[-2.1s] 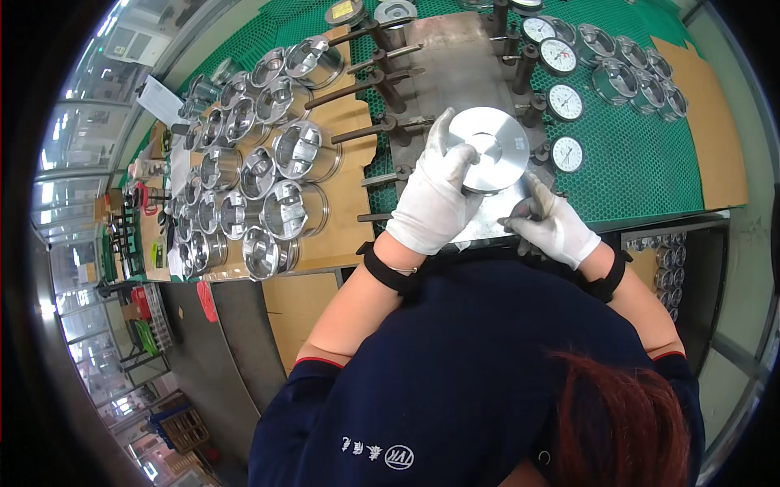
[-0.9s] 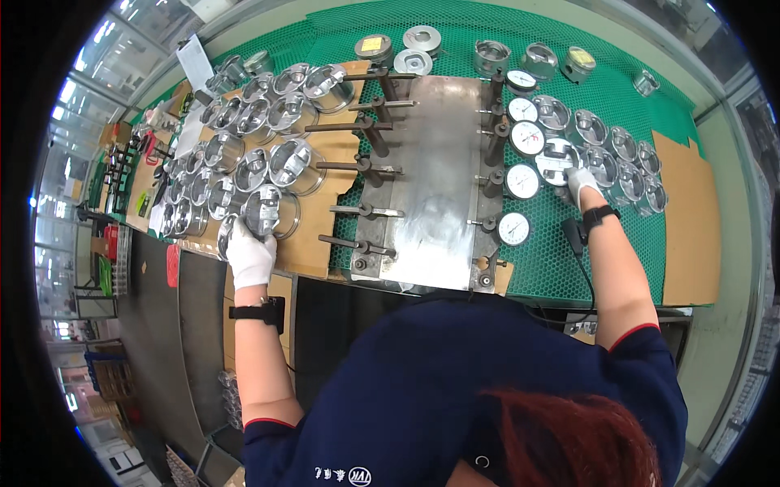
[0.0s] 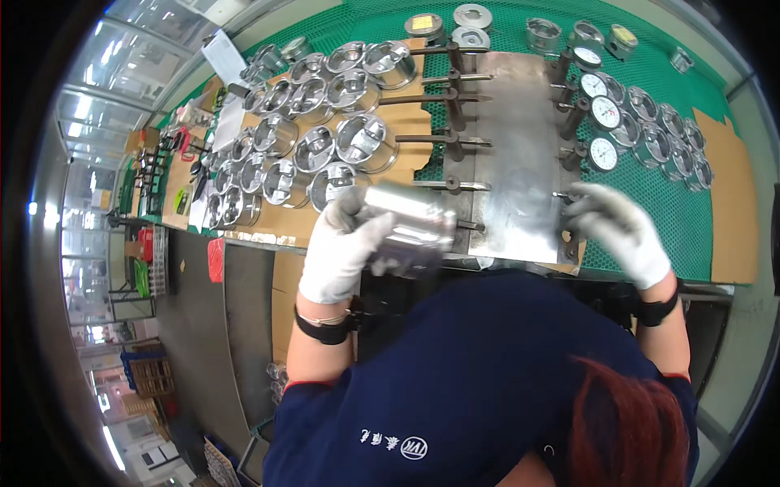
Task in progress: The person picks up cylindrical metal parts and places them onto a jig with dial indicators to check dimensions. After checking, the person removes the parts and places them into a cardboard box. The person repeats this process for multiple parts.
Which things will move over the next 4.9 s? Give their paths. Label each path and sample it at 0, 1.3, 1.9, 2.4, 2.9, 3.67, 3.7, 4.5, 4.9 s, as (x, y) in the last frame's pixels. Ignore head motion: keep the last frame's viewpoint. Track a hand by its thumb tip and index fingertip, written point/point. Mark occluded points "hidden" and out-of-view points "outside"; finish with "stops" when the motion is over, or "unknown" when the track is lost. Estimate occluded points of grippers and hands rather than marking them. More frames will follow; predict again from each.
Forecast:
shiny metal piston: (406, 228) (530, 185) (530, 182) (529, 181) (527, 183) (528, 182) (528, 182) (531, 188) (677, 206)
left hand: (388, 218)/(387, 203) (520, 220)/(522, 179) (520, 214)/(524, 179) (522, 212)/(524, 177) (516, 215)/(514, 184) (518, 215)/(515, 185) (518, 214)/(515, 185) (524, 211)/(518, 177) (530, 199)/(519, 139)
right hand: (587, 229)/(579, 186) (536, 251)/(555, 206) (536, 248)/(551, 206) (534, 246)/(552, 205) (536, 251)/(550, 207) (533, 252)/(548, 212) (533, 252)/(547, 215) (531, 261)/(548, 213) (693, 214)/(678, 199)

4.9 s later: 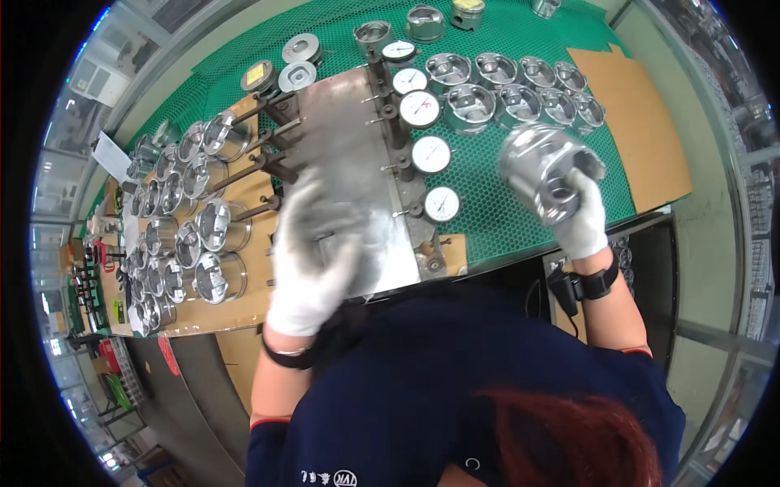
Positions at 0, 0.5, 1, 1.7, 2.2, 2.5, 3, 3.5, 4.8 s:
shiny metal piston: (548, 170) (600, 155) (601, 149) stops
shiny metal piston: (219, 278) (218, 274) (231, 294) (361, 239) (368, 213) (368, 215) (368, 214) (368, 224) (615, 195)
shiny metal piston: (223, 226) (223, 226) (223, 226) (223, 226) (223, 226) (223, 226) (223, 226) (223, 226) (234, 293)
left hand: (350, 243)/(319, 188) (234, 275)/(211, 268) (208, 275)/(218, 279) (360, 275)/(348, 225) (369, 252)/(352, 222) (370, 254)/(351, 227) (368, 251)/(353, 226) (366, 250)/(343, 219) (225, 267)/(214, 272)
right hand: (575, 170)/(553, 159) (614, 155)/(606, 154) (553, 160)/(543, 138) (371, 270)/(347, 206) (398, 276)/(410, 222) (399, 279)/(409, 225) (399, 280)/(407, 222) (401, 282)/(405, 218) (612, 195)/(620, 187)

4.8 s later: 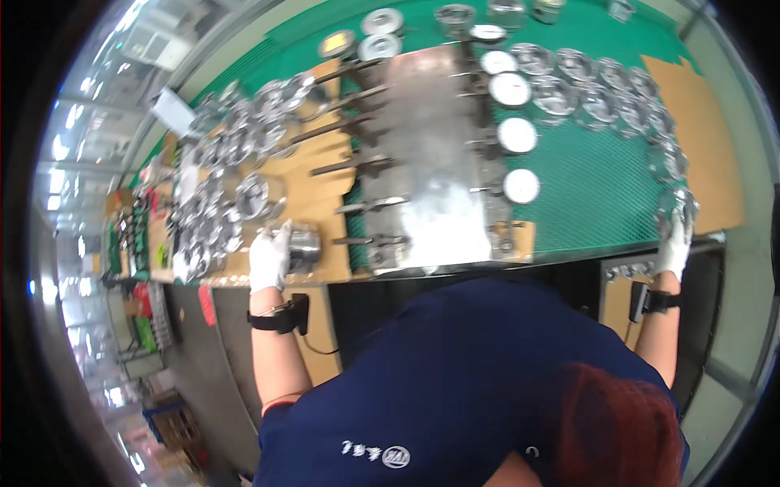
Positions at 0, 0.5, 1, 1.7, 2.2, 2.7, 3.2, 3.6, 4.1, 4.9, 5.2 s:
shiny metal piston: (294, 247) (404, 238) (435, 206) (441, 184) (453, 215) (642, 166) (640, 160) (626, 160) stops
shiny metal piston: (260, 196) (260, 196) (260, 196) (260, 196) (260, 196) (262, 193) (273, 216) (360, 235) (428, 210) (441, 185) (441, 185)
left hand: (289, 221)/(275, 225) (372, 235)/(392, 211) (440, 240)/(428, 204) (446, 220)/(435, 185) (441, 221)/(427, 182) (276, 187)/(252, 179) (283, 199)/(274, 209) (324, 227)/(353, 220) (440, 241)/(431, 188) (450, 219)/(436, 184) (449, 218)/(435, 183)
right hand: (675, 209)/(682, 203) (418, 287)/(426, 169) (460, 242)/(466, 174) (466, 248)/(483, 202) (465, 255)/(479, 184) (654, 170)/(644, 168) (649, 168)/(660, 171) (463, 277)/(450, 190) (447, 241)/(443, 171) (469, 252)/(481, 203) (466, 252)/(483, 203)

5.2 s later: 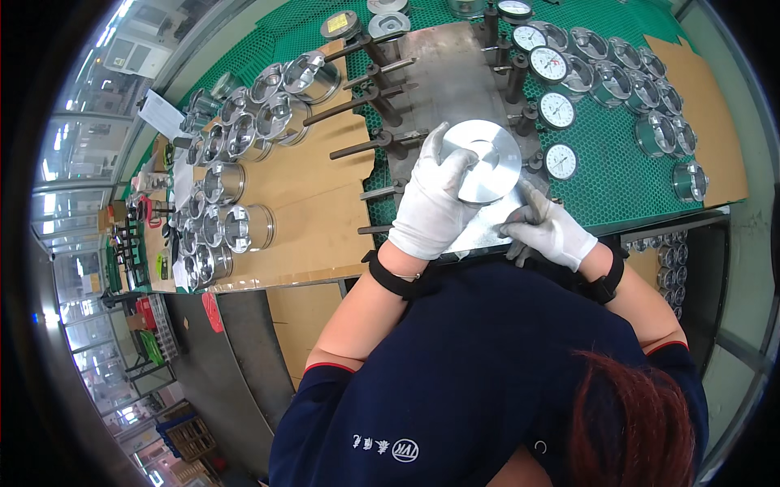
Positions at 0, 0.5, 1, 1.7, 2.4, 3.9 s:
shiny metal piston: (480, 162) (503, 194) (650, 138) (621, 128) stops
shiny metal piston: (247, 228) (247, 228) (247, 228) (252, 207) (301, 238) (484, 166)
shiny metal piston: (214, 225) (214, 225) (214, 225) (232, 226) (251, 227) (265, 229)
shiny metal piston: (223, 184) (223, 184) (223, 184) (227, 177) (289, 184) (295, 188)
left hand: (488, 197)/(474, 161) (494, 204)/(481, 162) (263, 188)/(233, 176) (250, 192)/(229, 186) (294, 219)/(287, 193) (481, 206)/(474, 168)
right hand: (508, 232)/(515, 181) (518, 240)/(521, 171) (659, 153)/(655, 143) (643, 135)/(636, 134) (671, 151)/(669, 143) (511, 233)/(514, 182)

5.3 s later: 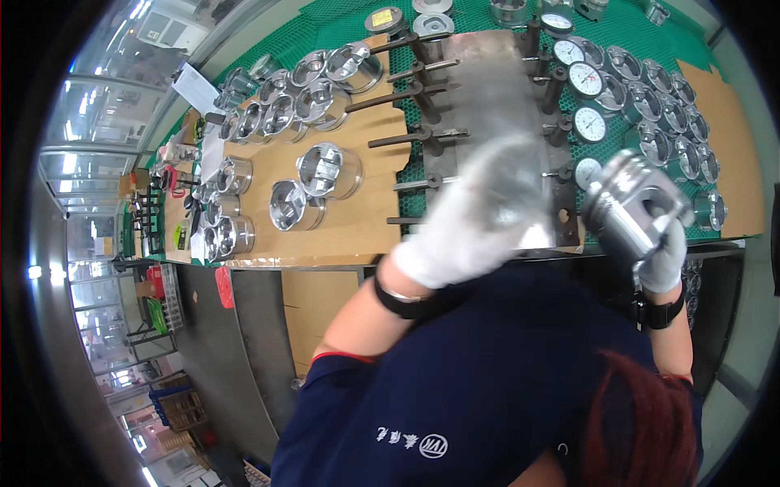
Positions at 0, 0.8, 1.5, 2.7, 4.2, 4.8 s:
shiny metal piston: (635, 207) (611, 134) (617, 138) stops
shiny metal piston: (296, 206) (312, 232) (496, 234) (515, 165) (691, 210) (690, 214)
shiny metal piston: (329, 170) (329, 170) (329, 170) (329, 170) (334, 190) (514, 202)
left hand: (513, 213)/(512, 147) (320, 212)/(307, 219) (451, 232)/(462, 218) (513, 201)/(508, 152) (334, 170)/(322, 175) (476, 219)/(473, 163)
right hand: (658, 218)/(641, 186) (621, 145)/(613, 142) (519, 282)/(535, 163) (530, 231)/(543, 187) (695, 212)/(703, 211) (509, 237)/(518, 152)

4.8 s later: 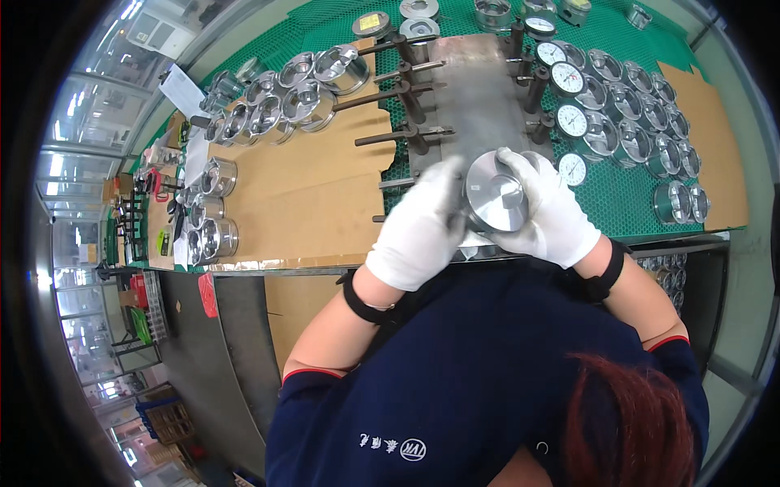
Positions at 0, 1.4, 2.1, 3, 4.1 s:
shiny metal piston: (501, 192) (538, 206) (641, 196) (641, 188) (641, 188)
shiny metal piston: (218, 237) (218, 237) (221, 235) (473, 215) (499, 159)
left hand: (462, 213)/(459, 158) (508, 207)/(514, 176) (237, 221)/(217, 221) (446, 218)/(456, 192) (498, 196)/(487, 130)
right hand: (495, 231)/(503, 147) (549, 234)/(553, 170) (651, 198)/(644, 198) (483, 256)/(492, 149) (517, 229)/(530, 184)

